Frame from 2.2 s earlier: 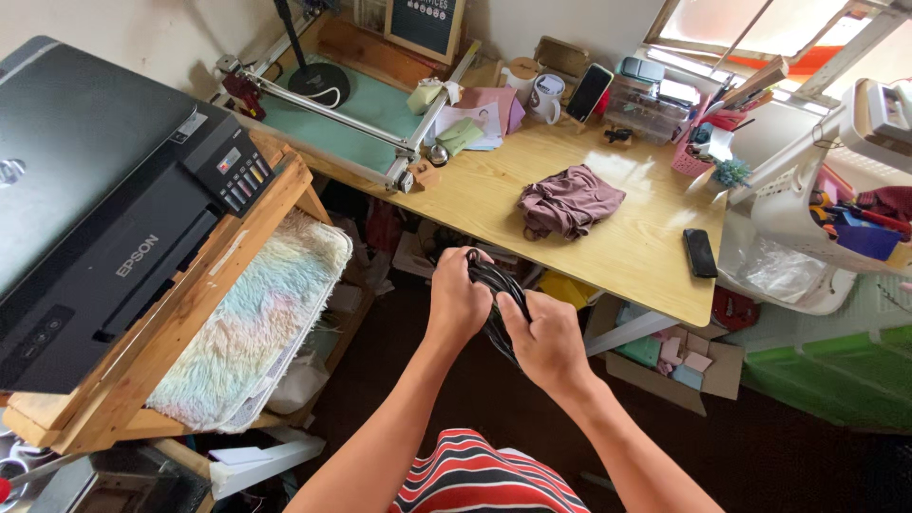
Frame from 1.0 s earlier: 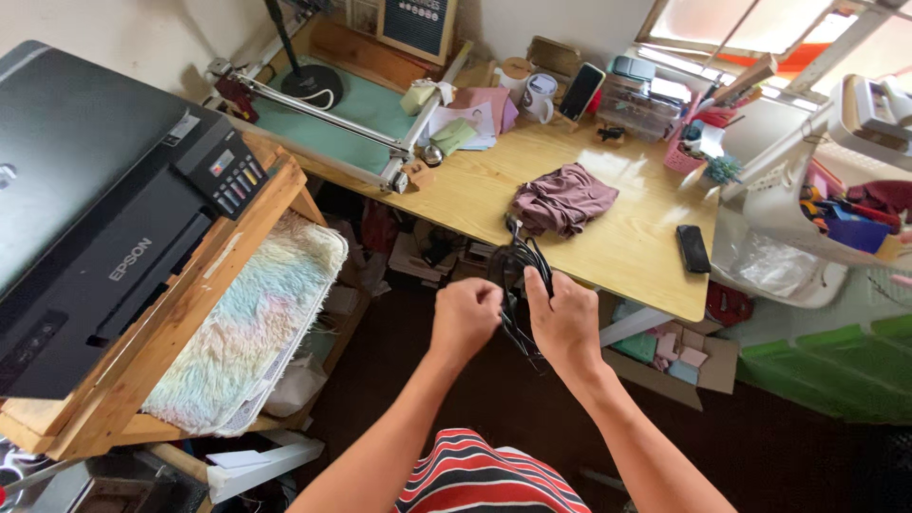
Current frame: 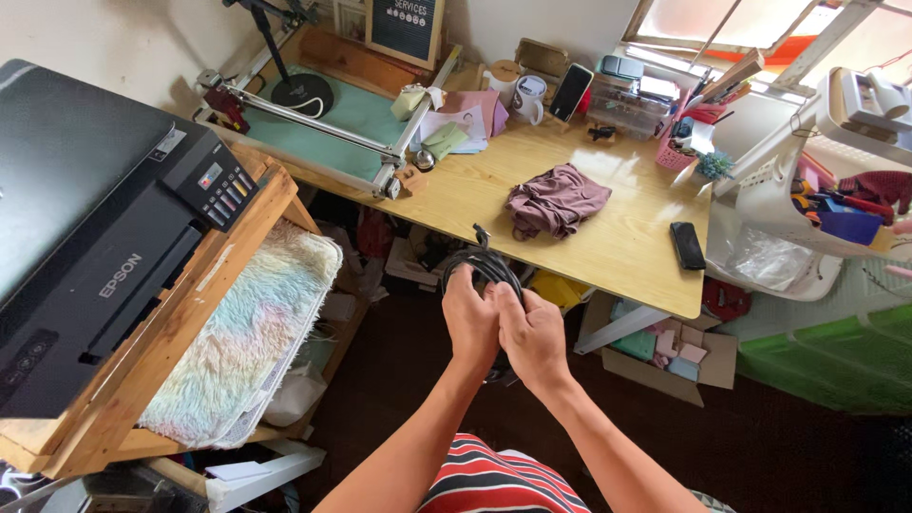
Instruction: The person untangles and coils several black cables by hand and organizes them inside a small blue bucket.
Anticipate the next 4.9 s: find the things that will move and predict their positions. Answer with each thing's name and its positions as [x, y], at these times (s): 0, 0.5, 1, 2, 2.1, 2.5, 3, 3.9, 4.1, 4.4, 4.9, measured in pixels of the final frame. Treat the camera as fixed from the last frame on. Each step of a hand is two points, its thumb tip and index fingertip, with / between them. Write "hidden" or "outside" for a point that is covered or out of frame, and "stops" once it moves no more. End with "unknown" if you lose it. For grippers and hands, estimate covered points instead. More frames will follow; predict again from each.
coiled black charger cable with strap: [487, 299] [465, 317] [479, 318] [539, 365] [537, 369] [509, 344] [475, 340] [480, 332] [482, 327] [480, 317] [479, 319]
left hand: [492, 282]/[476, 271] [498, 268]/[478, 267] [495, 292]/[483, 300] [462, 310]/[469, 302] [500, 345]/[511, 331] [524, 352]/[552, 291] [430, 243]/[441, 234] [439, 263]/[428, 251] [445, 260]/[447, 264] [457, 270]/[463, 247] [467, 290]/[464, 248]
right hand: [502, 287]/[497, 317] [483, 299]/[490, 333] [485, 295]/[500, 325] [597, 352]/[565, 335] [612, 334]/[580, 324] [565, 268]/[531, 279] [521, 271]/[513, 290] [518, 277]/[508, 294] [522, 272]/[513, 290] [523, 262]/[513, 276] [517, 266]/[509, 283]

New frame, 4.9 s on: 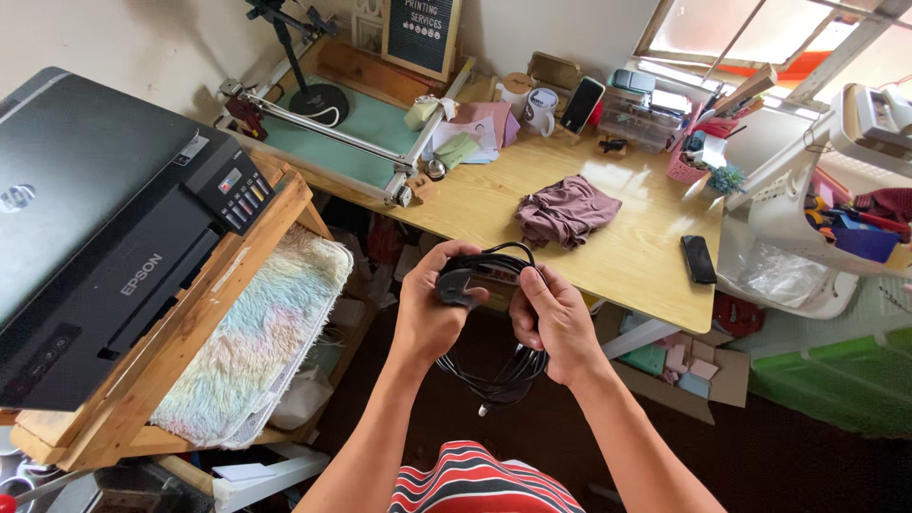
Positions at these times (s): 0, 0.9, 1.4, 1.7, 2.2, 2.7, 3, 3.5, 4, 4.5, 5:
coiled black charger cable with strap: [492, 322] [491, 332] [493, 329] [488, 334] [400, 348] [37, 250] outside outside outside outside hidden
left hand: [481, 293]/[478, 252] [451, 257]/[402, 220] [458, 264]/[472, 269] [487, 326]/[480, 262] [315, 321]/[339, 298] [94, 345]/[156, 283] [52, 305]/[34, 272] outside outside outside outside
right hand: [530, 271]/[521, 288] [534, 283]/[528, 299] [533, 280]/[520, 289] [531, 273]/[528, 293] [415, 283]/[405, 286] [103, 97]/[102, 136] [32, 78]/[39, 113] [63, 97]/[76, 115] outside outside outside

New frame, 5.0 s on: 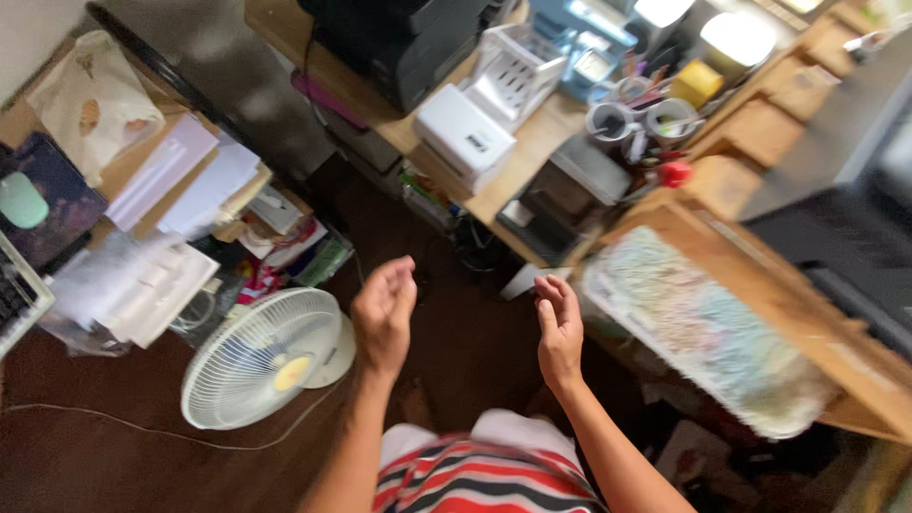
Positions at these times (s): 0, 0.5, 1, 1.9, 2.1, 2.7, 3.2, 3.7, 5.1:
small blue plastic bucket: [480, 245] [480, 245] [455, 245] [425, 307] [450, 338] outside outside outside outside
left hand: [405, 277]/[406, 259] [372, 295]/[373, 283] [376, 275]/[376, 269] [352, 305]/[352, 295] [364, 309]/[365, 299] outside/[617, 477] outside outside outside
right hand: [545, 301]/[550, 275] [455, 292]/[462, 289] [443, 274]/[448, 274] [441, 344]/[440, 344] [464, 382]/[462, 379] outside outside outside outside

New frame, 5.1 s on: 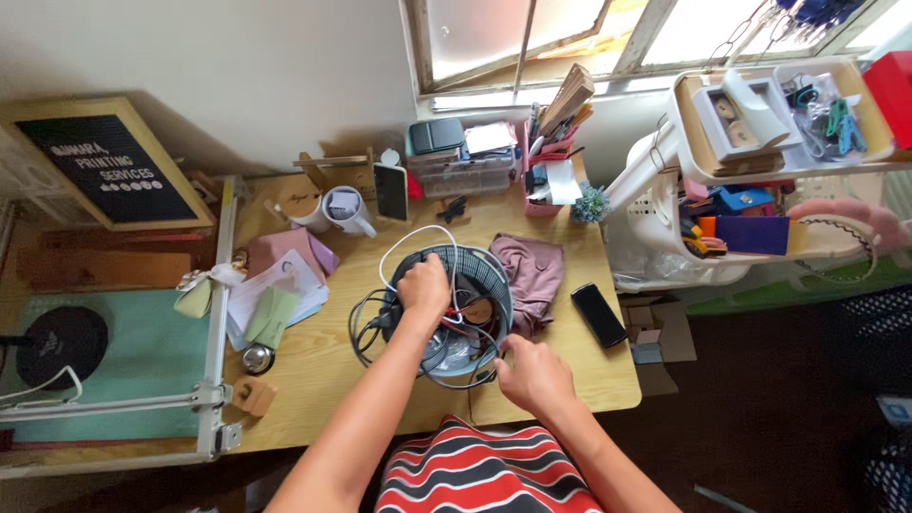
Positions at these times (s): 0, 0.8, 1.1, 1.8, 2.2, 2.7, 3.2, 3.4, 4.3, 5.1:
green safety glasses: hidden [422, 257] [411, 236] [425, 242] [412, 244] [337, 342] [337, 312] stops
black power adapter with cord: [395, 321] [395, 321] [395, 321] [395, 321] [395, 321] [395, 321] [450, 315] [474, 312] [186, 155] [37, 204]
left hand: [438, 267]/[434, 267] [408, 253]/[401, 248] [391, 247]/[381, 243] [401, 265]/[386, 261] [432, 274]/[409, 245] [331, 348]/[324, 356] [347, 337]/[330, 324] [361, 334]/[354, 321] [124, 213]/[107, 168] unknown
right hand: [497, 362]/[505, 349] [532, 334]/[535, 322] [513, 311]/[524, 277] [463, 243]/[440, 212] [435, 246]/[399, 211] [456, 324]/[443, 306] [402, 339]/[395, 328] [433, 291]/[430, 294] [425, 272]/[455, 204] [496, 284]/[478, 275]

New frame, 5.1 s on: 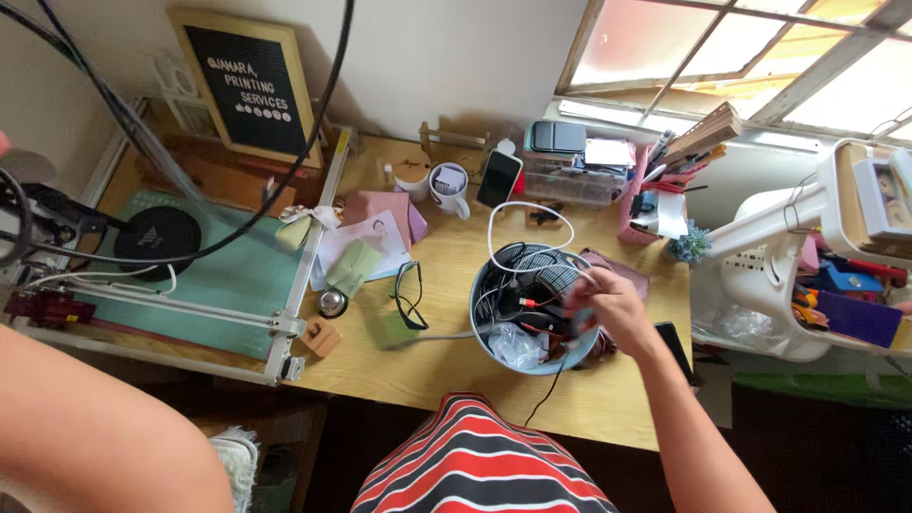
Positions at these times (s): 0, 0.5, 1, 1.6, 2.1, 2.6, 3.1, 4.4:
black power adapter with cord: [173, 115] [69, 128] [261, 213] [411, 274] [450, 253] [458, 273] hidden [464, 290]
white USB cable: [530, 235] [530, 235] [530, 235] [530, 235] [530, 235] [547, 211] [678, 221] [490, 252]
right hand: [588, 305]/[571, 292] [546, 342]/[551, 309] [484, 272]/[472, 274] [431, 282]/[420, 273] [520, 305]/[509, 285] [593, 256]/[589, 253] [705, 190]/[697, 191] [674, 273]/[661, 271]

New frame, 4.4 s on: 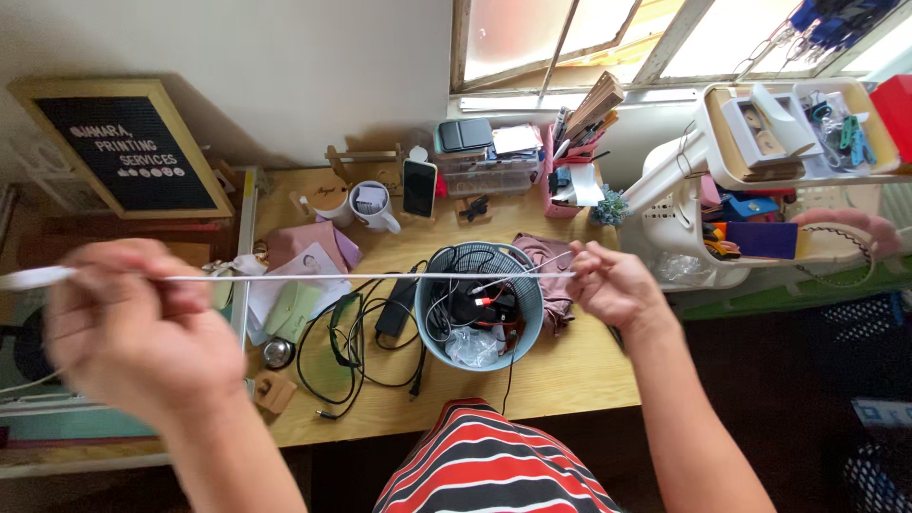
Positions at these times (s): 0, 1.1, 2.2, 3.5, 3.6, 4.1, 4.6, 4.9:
white USB cable: [385, 276] [521, 291] [567, 276] [589, 301] stops
short red cable: [490, 306] [490, 306] [502, 278] [554, 315] [557, 315] [536, 281] [654, 316] [594, 321]
left hand: [110, 255]/[137, 272] [506, 239]/[505, 239] [474, 271]/[483, 271] [554, 264]/[570, 270] [547, 256]/[565, 266] [441, 231]/[457, 233] [471, 299]/[471, 289] [512, 348]/[505, 328]
right hand: [595, 243]/[582, 244] [541, 273]/[534, 288] [572, 285]/[575, 247] [567, 265]/[546, 258] [574, 264]/[546, 257] [611, 268]/[596, 264] [668, 280]/[659, 277] [591, 290]/[585, 293]

